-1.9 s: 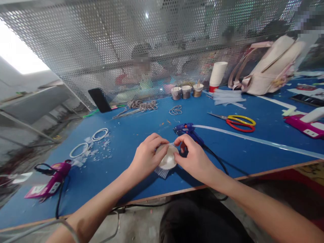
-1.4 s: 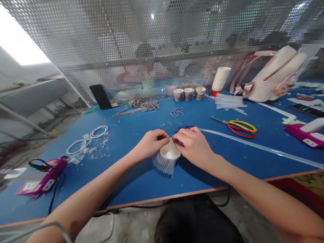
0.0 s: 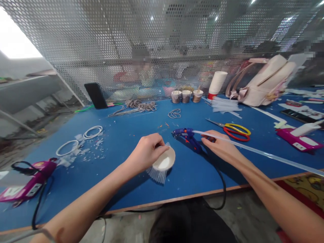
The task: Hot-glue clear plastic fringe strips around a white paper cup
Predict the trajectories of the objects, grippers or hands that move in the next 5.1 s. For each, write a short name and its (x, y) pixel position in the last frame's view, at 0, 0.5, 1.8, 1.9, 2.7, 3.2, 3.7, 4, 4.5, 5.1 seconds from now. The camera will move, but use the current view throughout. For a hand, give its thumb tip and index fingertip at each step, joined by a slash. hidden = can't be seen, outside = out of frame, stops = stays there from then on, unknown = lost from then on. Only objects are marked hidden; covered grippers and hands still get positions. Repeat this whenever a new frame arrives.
blue hot glue gun: (184, 134) (185, 134) (181, 158) (178, 160) (156, 165) (155, 166) (153, 166) (154, 165) (163, 173) (184, 170)
left hand: (167, 147)/(161, 152) (159, 146)/(157, 149) (156, 139)/(156, 145) (158, 142)/(159, 145) (160, 145)/(161, 148) (161, 145)/(160, 148) (160, 145)/(160, 148) (160, 145)/(160, 147) (161, 148)/(161, 149) (157, 149)/(161, 145)
right hand: (203, 139)/(201, 139) (189, 143)/(184, 136) (189, 163)/(184, 159) (189, 163)/(184, 162) (181, 151)/(182, 157) (181, 150)/(185, 157) (182, 148)/(187, 157) (182, 147)/(187, 156) (189, 155)/(194, 164) (200, 159)/(197, 164)

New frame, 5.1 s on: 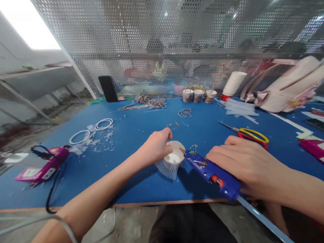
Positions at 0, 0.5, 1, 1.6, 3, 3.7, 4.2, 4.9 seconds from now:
white paper cup with clear plastic fringe: (173, 155) (172, 154) (167, 155) (160, 155) (159, 151) (170, 156) (173, 153) (174, 154)
blue hot glue gun: (213, 174) (220, 157) (207, 131) (209, 128) (231, 116) (216, 127) (217, 135) (220, 139)
left hand: (166, 147)/(171, 143) (172, 147)/(168, 138) (164, 145)/(163, 148) (162, 153)/(157, 142) (163, 141)/(158, 142) (165, 155)/(160, 153) (165, 133)/(164, 138) (169, 149)/(168, 145)
right hand: (216, 163)/(210, 167) (222, 155)/(215, 157) (203, 139)/(204, 144) (205, 138)/(205, 141) (224, 123)/(218, 125) (212, 133)/(209, 136) (211, 141)/(206, 145) (213, 148)/(208, 150)

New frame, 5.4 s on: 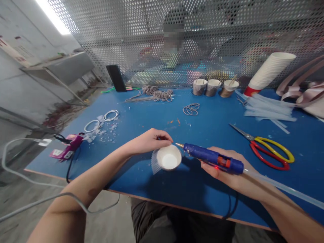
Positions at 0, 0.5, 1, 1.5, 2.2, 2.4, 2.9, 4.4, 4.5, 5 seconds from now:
white paper cup with clear plastic fringe: (169, 158) (169, 160) (170, 163) (169, 161) (171, 162) (172, 163) (175, 160) (178, 164) stops
blue hot glue gun: (213, 158) (192, 175) (187, 177) (184, 176) (184, 178) (194, 185) (229, 182) (221, 166) (219, 165) (222, 160)
left hand: (171, 143)/(172, 146) (174, 144)/(175, 149) (173, 146)/(175, 152) (172, 145)/(173, 151) (172, 146)/(172, 152) (173, 146)/(173, 152) (169, 149)/(167, 152) (176, 144)/(174, 143) (171, 136)/(169, 142) (158, 144)/(161, 141)
right hand: (203, 164)/(203, 165) (203, 176)/(200, 178) (204, 175)/(196, 176) (202, 168)/(197, 176) (208, 177)/(199, 182) (211, 184)/(207, 189) (234, 185)/(226, 185) (223, 173)/(219, 171) (222, 173)/(218, 172) (219, 166)/(219, 166)

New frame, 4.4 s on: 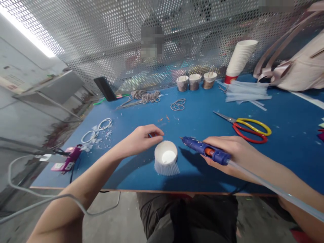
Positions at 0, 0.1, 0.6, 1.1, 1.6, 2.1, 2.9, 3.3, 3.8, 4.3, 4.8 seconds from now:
white paper cup with clear plastic fringe: (166, 155) (166, 155) (166, 155) (172, 153) (172, 149) (172, 149) (175, 153) (175, 154) stops
blue hot glue gun: (205, 149) (203, 149) (205, 144) (204, 144) (206, 145) (211, 142) (189, 169) (185, 165) (184, 166) (184, 167) (182, 171)
left hand: (164, 138)/(164, 138) (158, 132)/(158, 138) (149, 141)/(151, 138) (166, 169)/(168, 156) (160, 151)/(164, 142) (164, 143)/(167, 137) (171, 142)/(180, 141) (170, 144)/(180, 142) (170, 145)/(179, 143) (169, 145)/(177, 148) (168, 147)/(172, 149)
right hand: (207, 155)/(204, 155) (206, 155)/(203, 155) (203, 150)/(203, 150) (201, 150)/(204, 152) (202, 151)/(202, 151) (206, 149)/(205, 148) (207, 166)/(198, 167) (203, 160)/(196, 163) (201, 161)/(195, 164) (202, 164)/(195, 166) (201, 165)/(194, 169)

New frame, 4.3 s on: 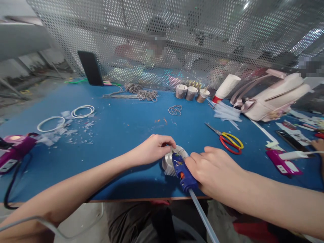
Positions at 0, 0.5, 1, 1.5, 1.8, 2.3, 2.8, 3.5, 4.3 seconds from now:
white paper cup with clear plastic fringe: (172, 159) (173, 160) (173, 160) (172, 159) (172, 159) (173, 159) (174, 158) (178, 163) (181, 164)
blue hot glue gun: (183, 172) (182, 176) (182, 176) (180, 175) (180, 175) (179, 175) (181, 175) (193, 188) (218, 170)
left hand: (169, 148)/(176, 152) (167, 150)/(172, 153) (168, 151)/(171, 152) (167, 148)/(169, 151) (167, 148)/(169, 151) (168, 148)/(169, 151) (167, 149)/(170, 151) (171, 151)/(172, 154) (175, 151)/(174, 155)
right hand: (202, 169)/(195, 171) (202, 170)/(195, 174) (203, 171)/(195, 175) (199, 169)/(193, 174) (201, 169)/(193, 174) (200, 169)/(195, 178) (204, 172)/(198, 179) (212, 185)/(206, 190) (222, 171)/(218, 173)

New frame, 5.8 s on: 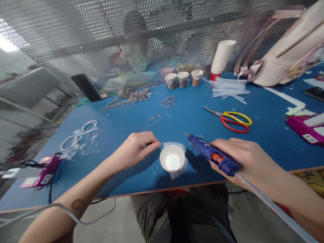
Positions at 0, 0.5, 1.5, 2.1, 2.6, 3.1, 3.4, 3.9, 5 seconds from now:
white paper cup with clear plastic fringe: (172, 159) (172, 158) (172, 156) (172, 154) (173, 154) (173, 153) (174, 153) (175, 153) (177, 150)
blue hot glue gun: (213, 155) (212, 158) (203, 165) (183, 174) (183, 171) (182, 170) (182, 171) (184, 172) (216, 178)
left hand: (159, 143)/(157, 149) (159, 153)/(167, 152) (156, 156)/(171, 150) (163, 145)/(173, 146) (166, 146)/(172, 146) (166, 145)/(172, 145) (166, 146)/(172, 145) (166, 146)/(171, 146) (168, 148)/(173, 145)
right hand: (213, 156)/(214, 159) (212, 160)/(209, 158) (209, 163)/(207, 166) (194, 162)/(193, 166) (197, 161)/(194, 164) (197, 160)/(195, 165) (198, 161)/(195, 166) (200, 161)/(198, 167) (218, 169)/(225, 176)

